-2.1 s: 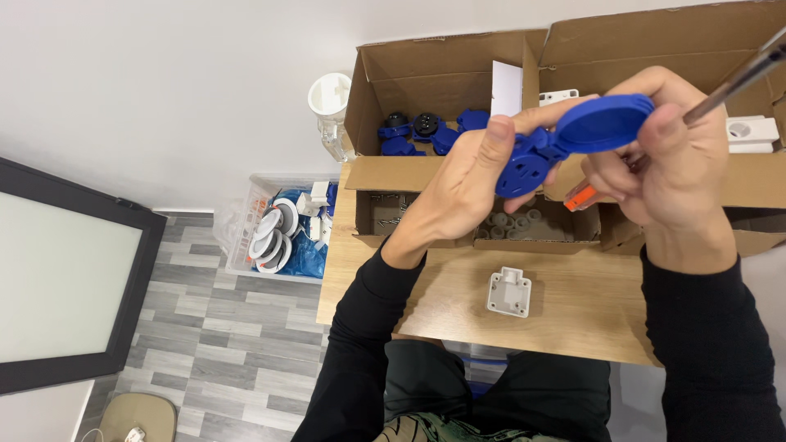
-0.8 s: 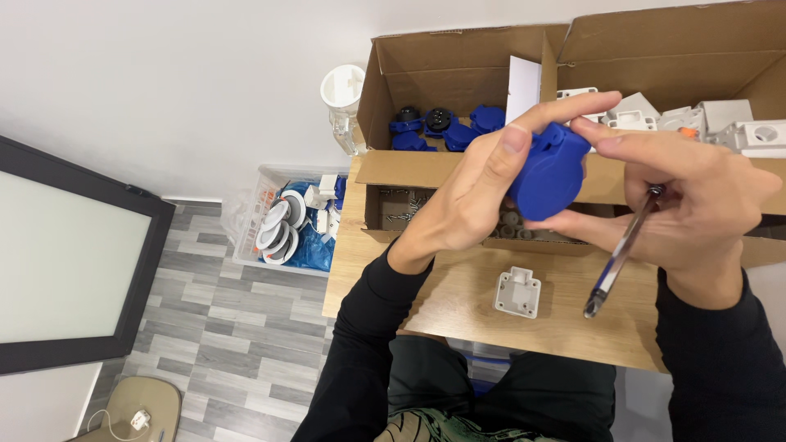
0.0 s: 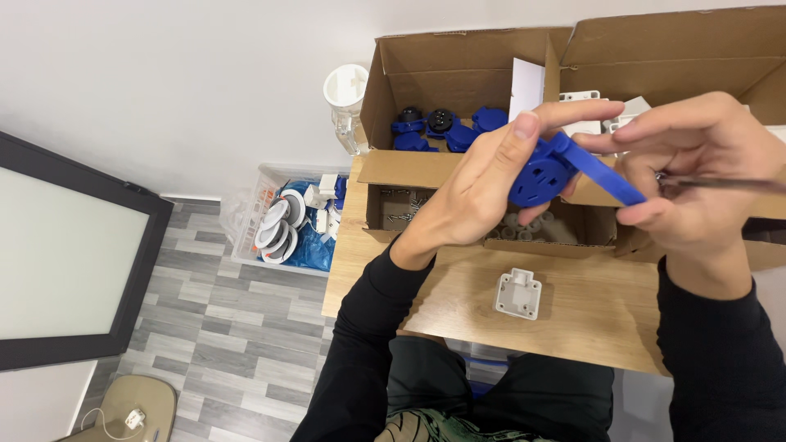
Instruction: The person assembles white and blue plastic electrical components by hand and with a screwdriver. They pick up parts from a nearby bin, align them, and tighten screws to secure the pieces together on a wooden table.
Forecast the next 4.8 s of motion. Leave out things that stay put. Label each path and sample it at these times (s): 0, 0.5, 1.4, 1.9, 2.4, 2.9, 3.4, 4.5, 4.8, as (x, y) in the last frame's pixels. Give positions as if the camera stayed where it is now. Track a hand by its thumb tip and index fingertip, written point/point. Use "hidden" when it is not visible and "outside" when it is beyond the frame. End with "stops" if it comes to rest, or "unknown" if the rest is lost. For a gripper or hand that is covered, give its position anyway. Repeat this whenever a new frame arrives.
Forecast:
blue socket with hinged lid: (544, 173) (551, 176) (559, 148) (575, 152) (585, 157) (587, 147) (584, 151) (585, 155) (534, 133)
orange-handled screwdriver: (675, 182) (658, 200) (679, 202) (688, 202) (690, 205) (694, 211) (717, 225) (678, 201) (654, 209)
left hand: (530, 119)/(613, 108) (532, 132)/(608, 116) (584, 180)/(582, 84) (592, 215)/(576, 93) (575, 203)/(578, 120) (558, 178)/(566, 94) (565, 194)/(568, 124) (564, 194)/(575, 132) (525, 162)/(548, 84)
right hand: (633, 203)/(618, 135) (541, 222)/(597, 136) (608, 172)/(627, 107) (613, 164)/(639, 130) (626, 196)/(645, 120) (613, 181)/(639, 149) (640, 187)/(652, 160) (619, 180)/(642, 109) (565, 200)/(592, 128)

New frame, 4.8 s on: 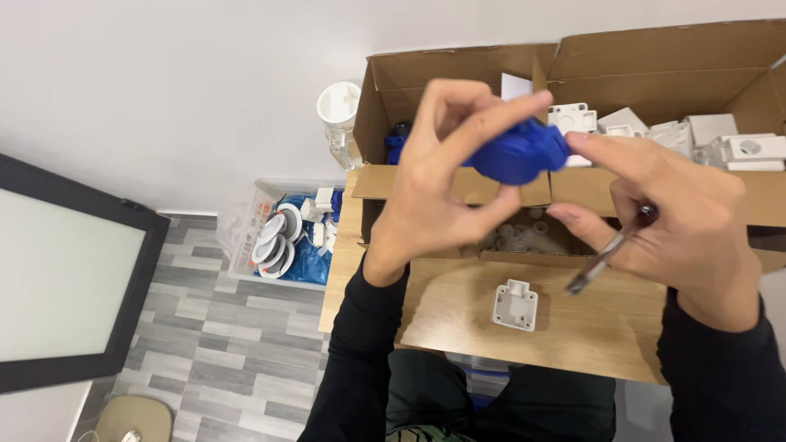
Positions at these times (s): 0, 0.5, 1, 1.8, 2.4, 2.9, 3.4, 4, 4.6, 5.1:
blue socket with hinged lid: (518, 151) (443, 86) (452, 99) (471, 123) stops
white plastic housing: (515, 306) (515, 306) (511, 303) (583, 218) (597, 188) (605, 200) (590, 181) (600, 202) (597, 205) (587, 204)
orange-handled screwdriver: (641, 221) (568, 294) (557, 291) (654, 272) (668, 256) (684, 272) (682, 257) (680, 258) (663, 264) (643, 259)
left hand: (513, 177)/(531, 103) (467, 106)/(436, 62) (461, 111)/(441, 66) (579, 258)/(604, 161) (544, 198)/(589, 123) (550, 241)/(584, 121) (559, 234)/(565, 142) (563, 250)/(542, 186) (573, 251)/(527, 198) (565, 246)/(531, 202)
right hand: (555, 213)/(577, 142) (516, 340)/(496, 286) (533, 324)/(502, 286) (581, 256)/(581, 206) (572, 222)/(617, 175) (581, 247)/(658, 204) (561, 254)/(651, 178) (593, 234)/(667, 204) (620, 235)/(626, 234) (602, 237)/(609, 156)

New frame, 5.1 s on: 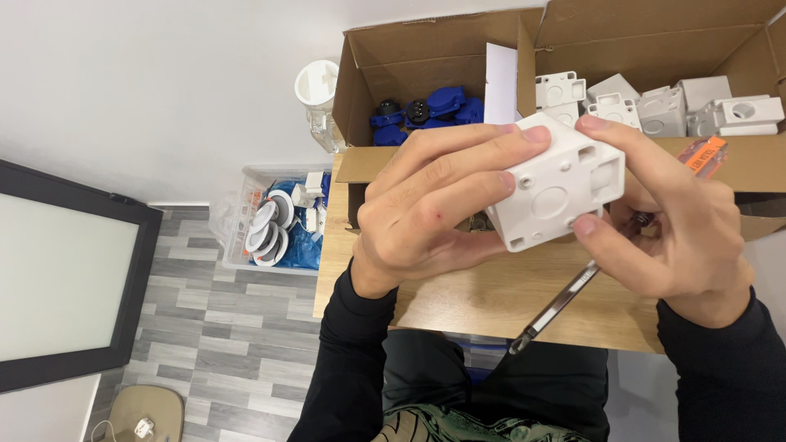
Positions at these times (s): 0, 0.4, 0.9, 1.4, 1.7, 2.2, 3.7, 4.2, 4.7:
white plastic housing: (555, 184) (552, 181) (553, 179) (551, 184) (547, 187) (539, 181) stops
orange-handled screwdriver: (629, 233) (625, 230) (624, 227) (633, 225) (633, 223) (619, 219) (628, 220) (633, 223) (635, 227)
left hand: (542, 226)/(506, 182) (546, 219)/(505, 175) (546, 214)/(508, 175) (547, 220)/(513, 168) (550, 226)/(519, 165) (548, 218)/(519, 155) (533, 224)/(516, 166) (532, 200)/(506, 177) (540, 217)/(510, 173)
right hand: (587, 212)/(594, 127) (584, 210)/(590, 126) (588, 209)/(585, 124) (579, 219)/(572, 139) (572, 223)/(559, 148) (566, 217)/(588, 137) (574, 216)/(571, 140) (573, 219)/(572, 142) (577, 214)/(585, 139)

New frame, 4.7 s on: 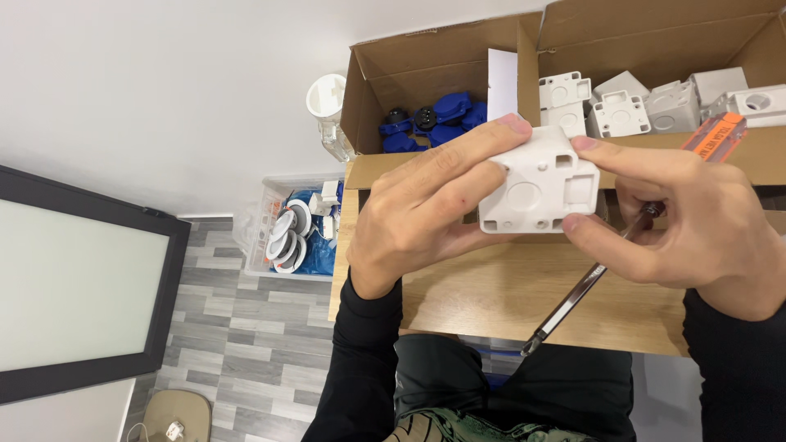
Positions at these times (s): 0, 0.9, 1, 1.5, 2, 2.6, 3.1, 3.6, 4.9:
white plastic housing: (537, 183) (539, 187) (540, 185) (539, 187) (541, 188) (541, 188) (580, 159) (718, 33) hidden
orange-handled screwdriver: (639, 226) (643, 230) (644, 230) (644, 230) (647, 232) (646, 231) (670, 206) (754, 62) (555, 226)
left hand: (531, 217)/(500, 176) (529, 210)/(496, 187) (530, 214)/(502, 183) (531, 214)/(500, 186) (529, 209)/(496, 193) (534, 215)/(494, 190) (583, 204)/(572, 124) (567, 190)/(553, 188) (277, 312)/(268, 305)
right hand: (580, 214)/(583, 140) (581, 221)/(590, 145) (581, 220)/(589, 143) (582, 222)/(585, 144) (580, 224)/(587, 144) (582, 222)/(581, 147) (586, 175)/(598, 110) (709, 61)/(740, 53) (532, 219)/(513, 220)

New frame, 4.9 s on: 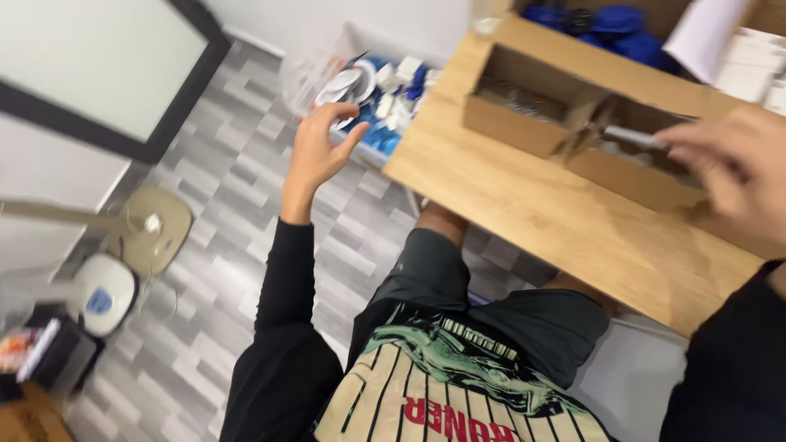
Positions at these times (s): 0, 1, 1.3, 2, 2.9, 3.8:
orange-handled screwdriver: (712, 156) (725, 278) (723, 274) (723, 255) (742, 240) (742, 240)
assembled white and blue socket box: (411, 74) (411, 74) (411, 74) (389, 113) (596, 212) (593, 213)
left hand: (366, 122)/(358, 111) (450, 126)/(424, 108) (459, 115)/(427, 98) (397, 100)/(395, 98) (611, 230)/(645, 194) (621, 226)/(621, 202)
right hand: (681, 145)/(660, 138) (723, 262)/(716, 264) (718, 261)/(713, 261) (688, 236)/(685, 235) (589, 224)/(638, 175) (590, 219)/(624, 182)

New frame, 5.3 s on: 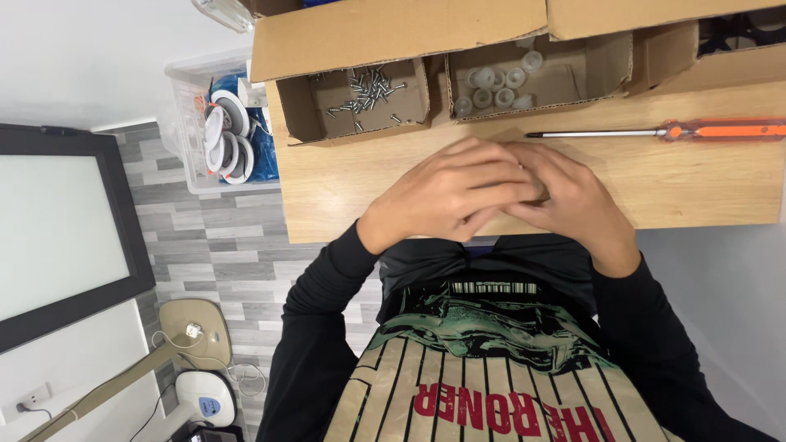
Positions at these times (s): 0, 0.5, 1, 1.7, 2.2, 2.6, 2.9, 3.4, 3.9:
orange-handled screwdriver: (658, 133) (658, 133) (658, 133) (658, 133) (658, 133) (658, 133) (658, 133) (665, 166) (662, 204)
assembled white and blue socket box: hidden (496, 187) (500, 182) (500, 187) (491, 183) (498, 188) (487, 180) (451, 190) (478, 183)
left hand: (519, 198)/(532, 198) (534, 210)/(521, 179) (523, 191)/(519, 171) (520, 190)/(522, 176) (518, 128)/(522, 87) (493, 208)/(515, 207) (463, 206)/(513, 188) (447, 217)/(467, 166) (499, 205)/(481, 161)
right hand: (489, 197)/(503, 147) (489, 198)/(502, 150) (490, 192)/(501, 153) (490, 196)/(503, 153) (489, 206)/(500, 148) (518, 219)/(538, 141) (678, 145)/(696, 117) (692, 189)/(720, 166) (760, 215)/(742, 194)

